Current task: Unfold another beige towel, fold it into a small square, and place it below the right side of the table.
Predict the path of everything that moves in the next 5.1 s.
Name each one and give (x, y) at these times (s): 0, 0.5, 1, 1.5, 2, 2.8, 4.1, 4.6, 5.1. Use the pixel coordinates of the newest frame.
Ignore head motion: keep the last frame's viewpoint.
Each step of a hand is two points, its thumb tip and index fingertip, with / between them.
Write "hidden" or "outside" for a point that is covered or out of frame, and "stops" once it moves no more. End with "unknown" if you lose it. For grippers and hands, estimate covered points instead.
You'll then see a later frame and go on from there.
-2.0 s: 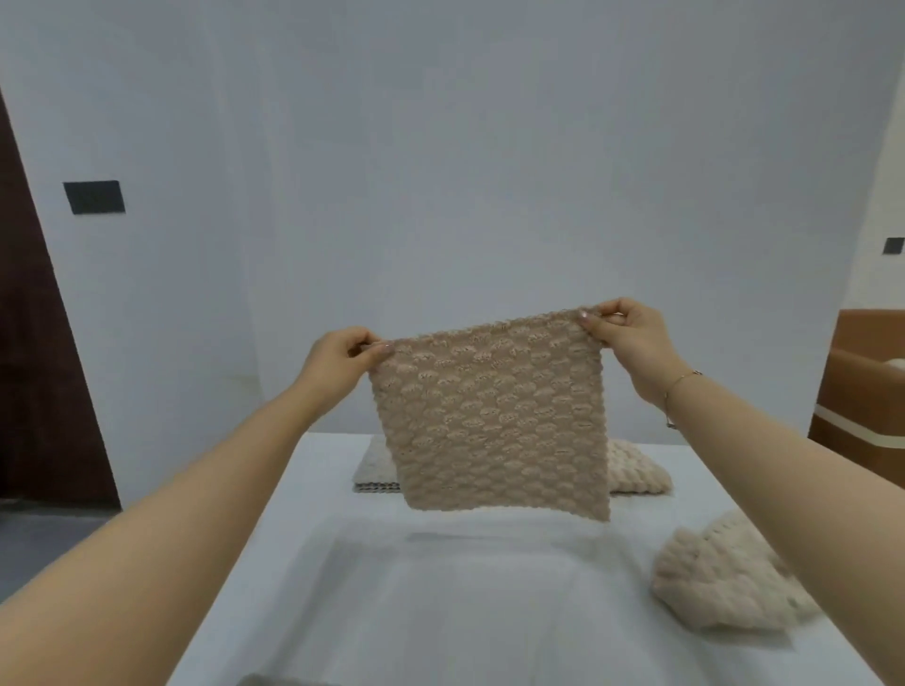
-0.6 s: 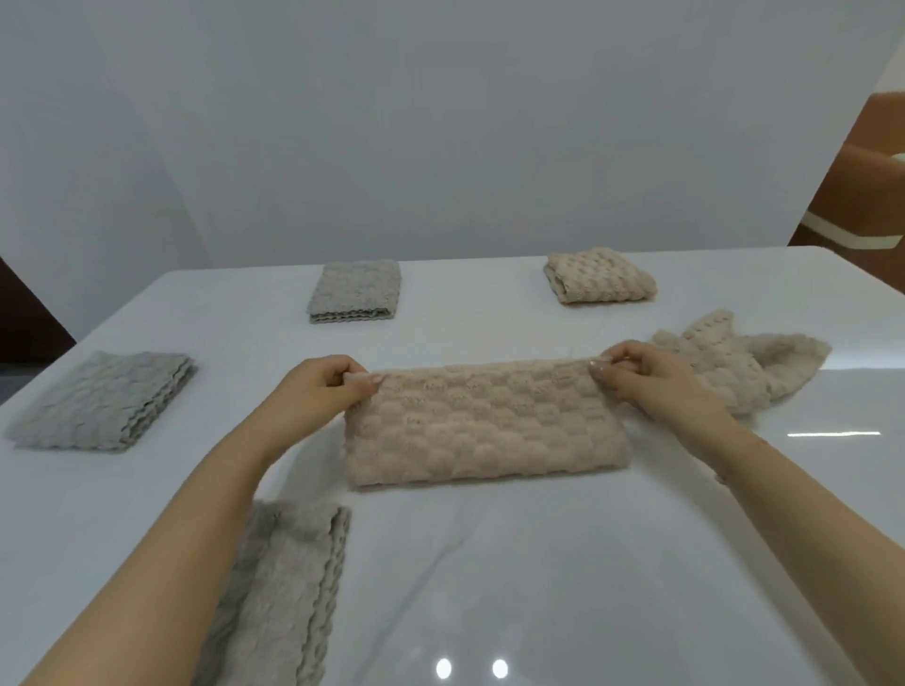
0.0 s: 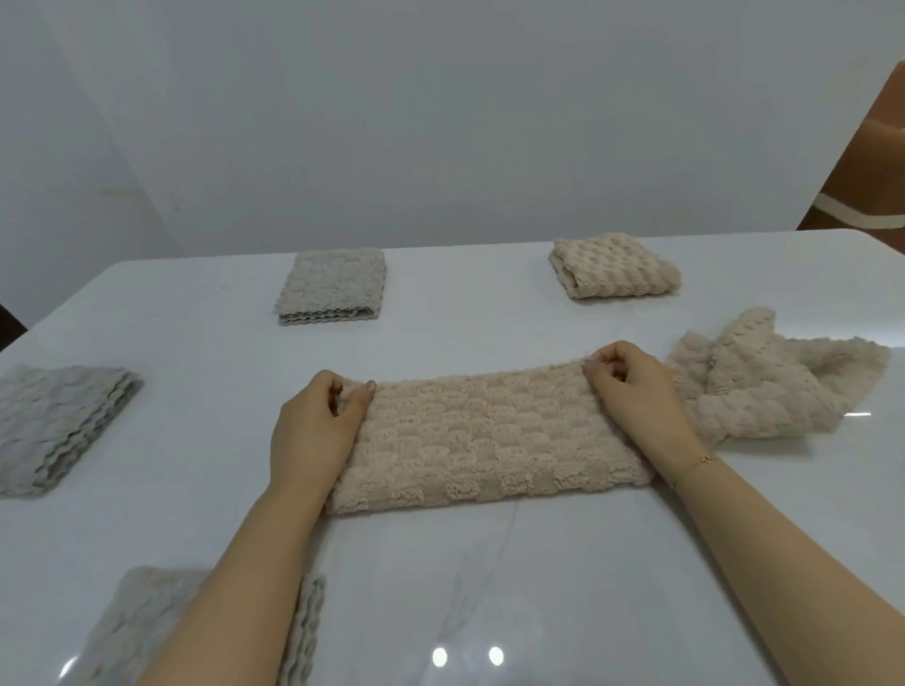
beige textured towel: (485, 437) (480, 434) (482, 429) (483, 430) (483, 429) (478, 433) (421, 440) (363, 371) (311, 258)
left hand: (367, 381)/(349, 403) (364, 373)/(346, 398) (366, 371)/(348, 399) (471, 418)/(452, 382) (441, 416)/(431, 371) (370, 420)/(333, 462) (342, 365)/(339, 368) (269, 246)/(310, 248) (257, 86)/(282, 96)
right hand: (587, 358)/(586, 367) (592, 356)/(587, 361) (592, 354)/(590, 359) (501, 386)/(495, 352) (526, 413)/(537, 361) (557, 422)/(555, 373) (522, 448)/(504, 448) (427, 362)/(424, 291) (362, 131)/(349, 144)

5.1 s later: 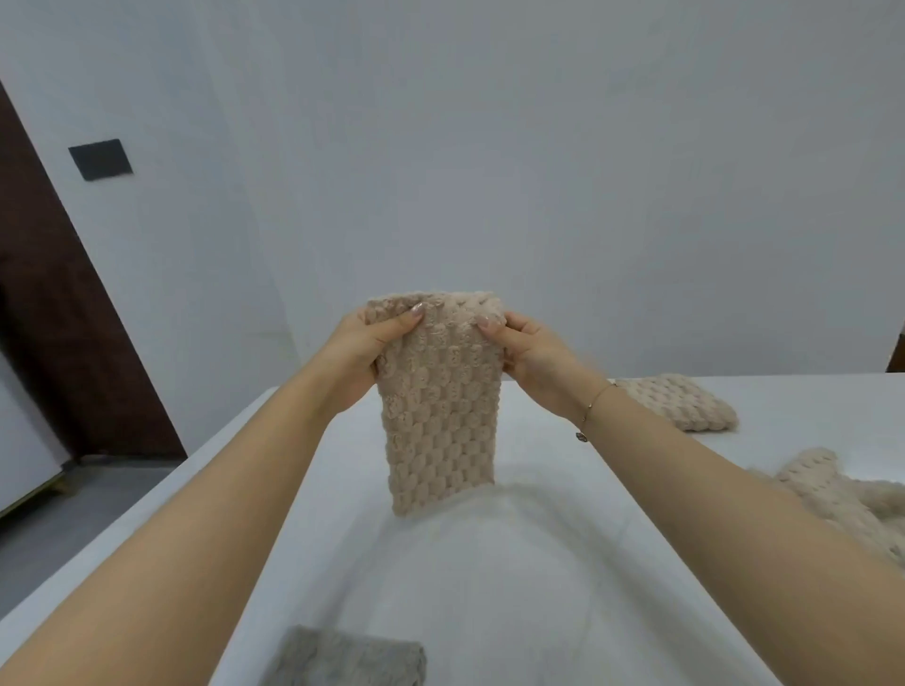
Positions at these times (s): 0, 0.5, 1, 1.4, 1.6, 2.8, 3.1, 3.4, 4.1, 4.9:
beige textured towel: (440, 399) (537, 555) (578, 630) (565, 600) (571, 602) (555, 598) (553, 607) (585, 615) outside outside
left hand: (426, 310)/(435, 310) (511, 575)/(500, 570) (523, 582)/(521, 607) (515, 634)/(477, 588) (519, 637)/(487, 591) (569, 601)/(559, 551) (499, 593)/(475, 559) (538, 607)/(507, 579) outside outside/(808, 650)
right hand: (477, 325)/(466, 328) (594, 542)/(582, 545) (629, 596)/(628, 618) (576, 543)/(585, 564) (578, 542)/(581, 560) (625, 631)/(636, 589) (594, 575)/(620, 604) (617, 609)/(643, 602) outside outside

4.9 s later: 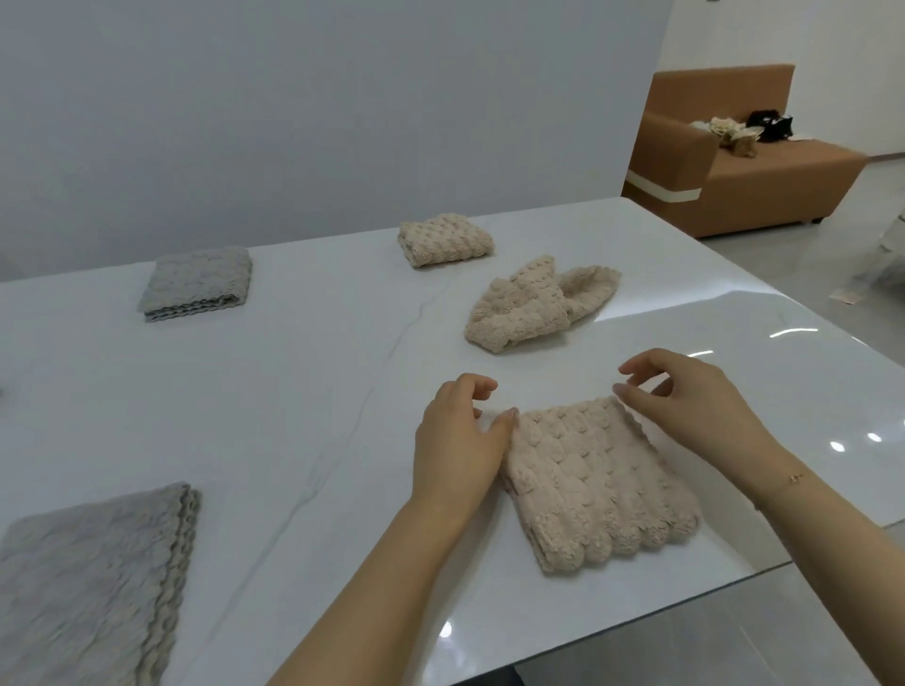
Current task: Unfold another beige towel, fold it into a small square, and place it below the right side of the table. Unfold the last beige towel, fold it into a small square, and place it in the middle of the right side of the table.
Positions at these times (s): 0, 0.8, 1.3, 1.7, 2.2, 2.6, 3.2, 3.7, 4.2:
beige textured towel: (537, 304) (519, 299) (319, 344) (315, 361) (325, 359) (300, 337) (278, 276) (268, 206) (217, 117)
left hand: (512, 404)/(497, 379) (392, 339)/(397, 333) (222, 350)/(222, 341) (236, 369)/(230, 361) (276, 347)/(275, 348) (203, 349)/(202, 346) (158, 299)/(167, 276) (84, 101)/(74, 108) outside/(1, 3)
right hand: (615, 384)/(618, 369) (502, 313)/(505, 301) (331, 350)/(322, 332) (325, 356)/(320, 322) (343, 352)/(346, 341) (373, 304)/(373, 302) (373, 194)/(374, 193) (367, 59)/(376, 66) outside

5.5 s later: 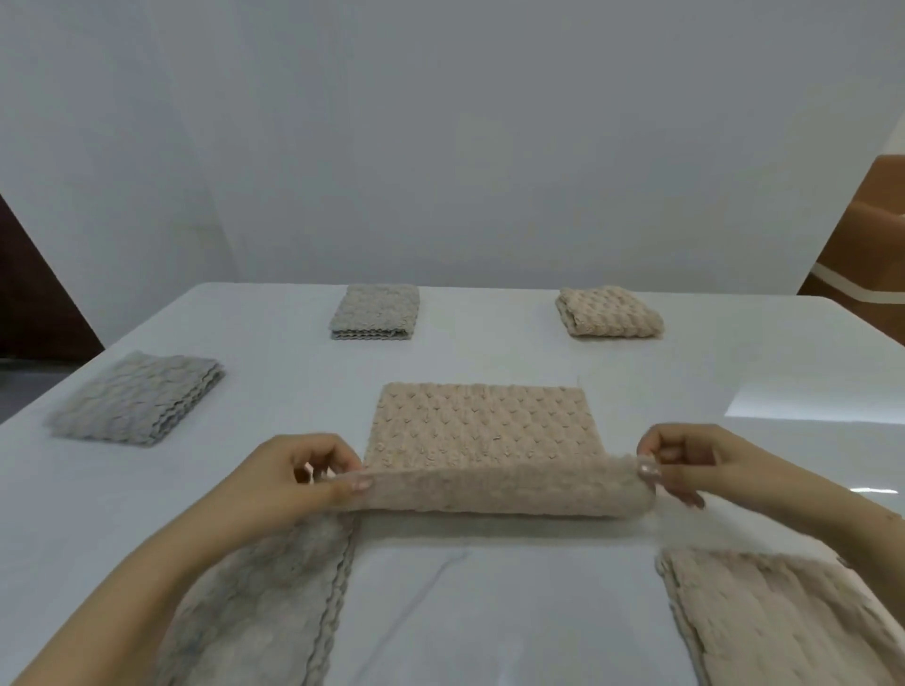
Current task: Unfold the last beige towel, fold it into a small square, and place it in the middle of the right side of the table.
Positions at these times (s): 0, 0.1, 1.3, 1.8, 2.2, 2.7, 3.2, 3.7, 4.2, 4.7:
beige textured towel: (488, 453) (490, 445) (485, 422) (486, 425) (489, 423) (493, 417) (495, 424) (495, 421) (490, 421) (484, 418)
left hand: (372, 482)/(366, 485) (378, 428)/(370, 438) (400, 389)/(389, 377) (399, 388)/(384, 390) (396, 386)/(384, 395) (480, 394)/(483, 381) (433, 404)/(428, 376) (574, 445)/(569, 432) (594, 429)/(585, 444) (466, 397)/(481, 382)
right hand: (637, 470)/(641, 481) (621, 426)/(629, 441) (585, 384)/(589, 395) (577, 382)/(585, 393) (580, 376)/(589, 386) (514, 400)/(505, 380) (546, 406)/(555, 375) (600, 377)/(581, 374) (605, 388)/(584, 370) (551, 410)/(537, 384)

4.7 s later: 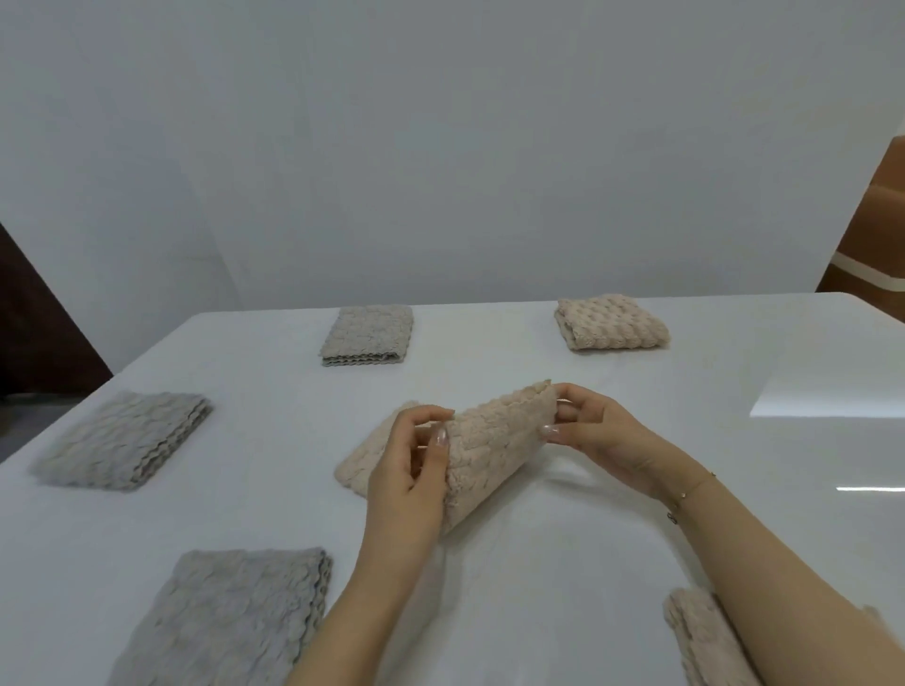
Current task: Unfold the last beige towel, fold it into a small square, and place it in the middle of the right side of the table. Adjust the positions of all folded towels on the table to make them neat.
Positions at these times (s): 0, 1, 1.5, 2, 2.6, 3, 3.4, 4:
beige textured towel: (464, 453) (413, 458) (411, 458) (417, 459) (497, 427) (729, 423) (881, 440) outside
left hand: (442, 432)/(456, 415) (348, 449)/(339, 455) (399, 436)/(402, 410) (437, 469)/(408, 424) (472, 450)/(451, 392) (674, 468)/(665, 414) (738, 479)/(721, 437) (740, 480)/(725, 438)
right hand: (541, 438)/(527, 409) (405, 398)/(420, 402) (438, 419)/(439, 392) (445, 442)/(457, 417) (510, 411)/(513, 405) (760, 400)/(752, 393) outside outside

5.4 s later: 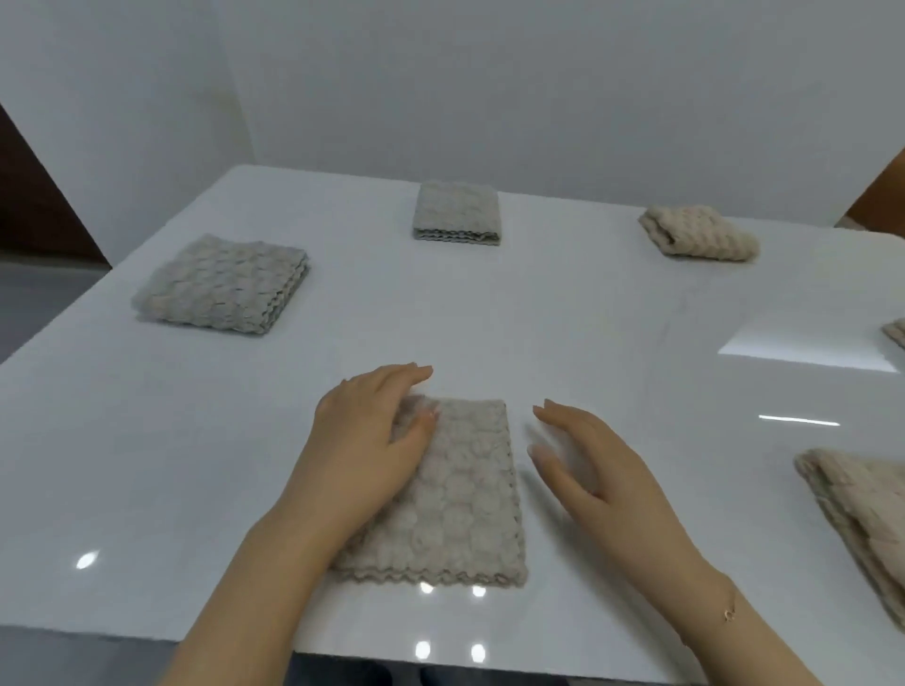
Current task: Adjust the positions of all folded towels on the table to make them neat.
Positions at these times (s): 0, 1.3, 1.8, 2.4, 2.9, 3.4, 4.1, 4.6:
gray folded towel: (438, 492) (504, 409) (437, 478) (431, 490) (428, 483) (426, 463) (432, 445) (366, 379)
left hand: (433, 402)/(436, 361) (454, 362)/(448, 343) (377, 443)/(363, 430) (369, 439)/(346, 426) (368, 413)/(368, 426) (351, 462)/(331, 465) (346, 485)/(310, 466) (132, 342)/(136, 298)
right hand: (536, 453)/(532, 406) (523, 420)/(510, 429) (475, 461)/(496, 449) (505, 456)/(505, 486) (496, 467)/(507, 439) (514, 489)/(529, 483) (511, 455)/(518, 437) (303, 279)/(352, 283)

